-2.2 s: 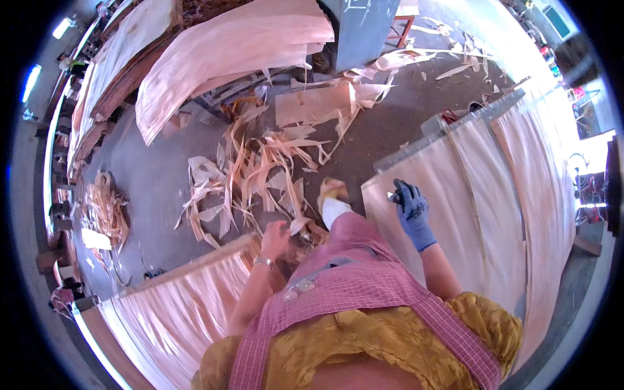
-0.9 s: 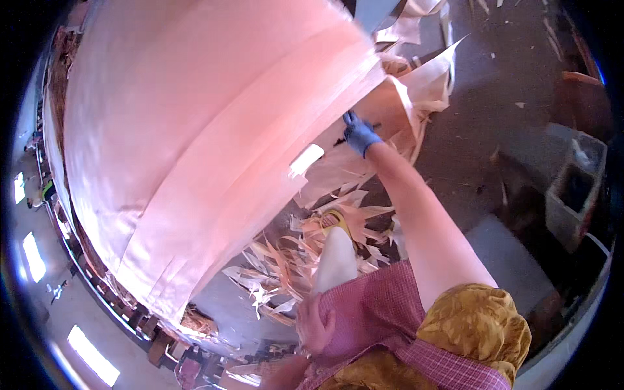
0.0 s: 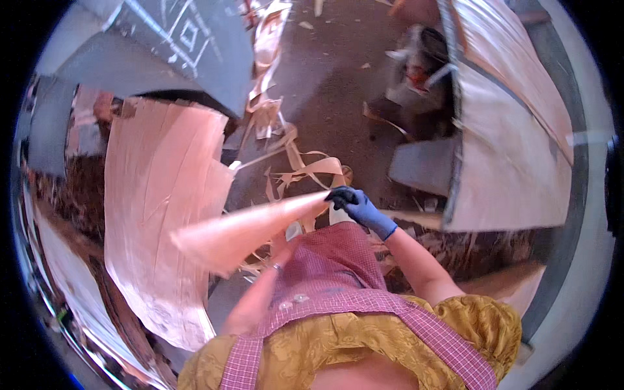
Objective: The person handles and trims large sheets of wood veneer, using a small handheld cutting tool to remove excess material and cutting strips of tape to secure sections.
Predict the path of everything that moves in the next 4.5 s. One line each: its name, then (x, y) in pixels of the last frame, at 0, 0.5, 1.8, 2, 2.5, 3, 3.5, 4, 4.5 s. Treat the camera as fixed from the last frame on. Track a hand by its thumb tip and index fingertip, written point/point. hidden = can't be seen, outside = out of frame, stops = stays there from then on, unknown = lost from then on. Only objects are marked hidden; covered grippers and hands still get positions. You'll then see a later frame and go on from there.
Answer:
small cutting knife: (336, 198) (477, 278) (544, 285) (559, 264) (567, 190) (551, 167) (552, 161) (549, 153) (551, 151)
ragged veneer piece: (249, 229) (516, 258) (557, 267) (565, 256) (567, 203) (556, 185) (562, 180) (558, 166) (555, 164)
left hand: (300, 236)/(288, 228) (415, 245)/(403, 186) (546, 225)/(545, 224) (555, 212)/(554, 210) (559, 184)/(560, 178) (542, 213)/(542, 195) (548, 191)/(553, 181) (549, 169)/(548, 155) (541, 161)/(540, 148)
right hand: (337, 202)/(330, 198) (494, 279)/(501, 268) (546, 281)/(546, 277) (559, 263)/(558, 261) (566, 193)/(565, 192) (553, 170)/(551, 168) (552, 163)/(553, 161) (550, 155)/(550, 153) (551, 152)/(552, 151)

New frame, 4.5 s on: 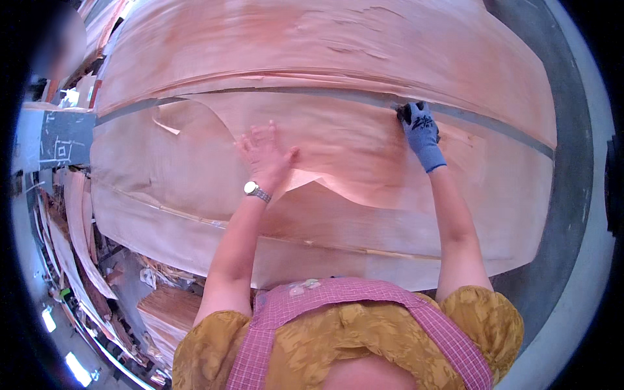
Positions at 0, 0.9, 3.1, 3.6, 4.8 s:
small cutting knife: (403, 111) (402, 112) (282, 139) (321, 159) (451, 110)
ragged veneer piece: (341, 144) (327, 132) stops
left hand: (296, 149)/(274, 122) (278, 141)/(250, 119) (264, 124)/(242, 106) (262, 126)/(238, 107) (340, 152)/(341, 117)
right hand: (402, 115)/(408, 111) (395, 118)/(409, 111) (295, 150)/(295, 144) (335, 168)/(336, 158) (457, 113)/(455, 109)

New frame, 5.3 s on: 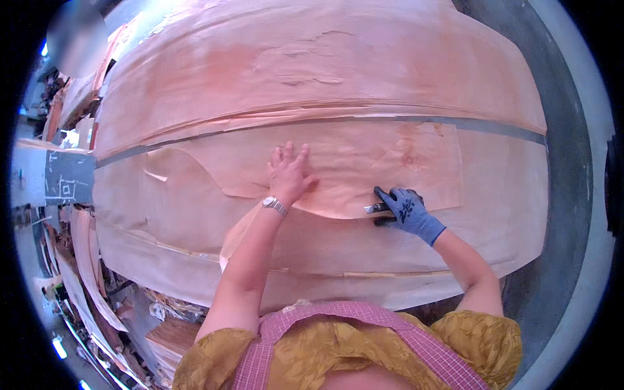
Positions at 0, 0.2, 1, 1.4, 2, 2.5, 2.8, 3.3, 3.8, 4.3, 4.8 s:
small cutting knife: (378, 208) (371, 231) (241, 310) (127, 306) (109, 290) (96, 254) (76, 257) (33, 234) (34, 221) (56, 246) (53, 263)
ragged veneer piece: (341, 174) (344, 202) (181, 328) (148, 339) (117, 329) (112, 318) hidden hidden hidden hidden hidden
white tape strip: hidden hidden hidden hidden hidden hidden (41, 221) (37, 215) (56, 236) (53, 239) (64, 282)
left hand: (315, 177)/(306, 148) (320, 174)/(305, 145) (178, 333)/(193, 328) (134, 356)/(136, 354) (107, 332)/(108, 330) (84, 286)/(82, 286) (47, 243)/(46, 227) (39, 216)/(41, 213) (67, 237)/(75, 235) (54, 211)/(60, 201) (37, 248)/(40, 241)
right hand: (379, 220)/(377, 194) (378, 228)/(375, 219) (243, 309)/(237, 306) (131, 310)/(120, 304) (112, 294)/(110, 290) (98, 259)/(101, 258) (77, 261)/(78, 259) (35, 235)/(33, 232) (36, 223)/(37, 221) (56, 244)/(56, 244) (54, 265)/(53, 262)

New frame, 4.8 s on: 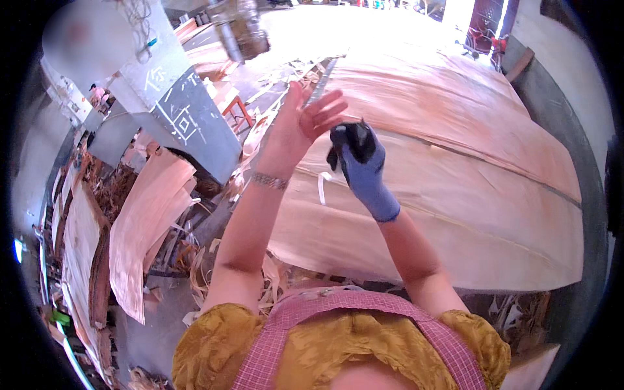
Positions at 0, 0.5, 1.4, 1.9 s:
small cutting knife: (361, 134) (467, 198) (479, 200) (492, 188)
white tape strip: (325, 181) (453, 197) (467, 190) (479, 187)
left hand: (292, 82)/(322, 87) (457, 187)/(448, 190) (456, 157)/(450, 155) (464, 178)/(465, 168)
right hand: (332, 139)/(338, 133) (452, 203)/(453, 193) (476, 201)/(471, 203) (489, 191)/(487, 194)

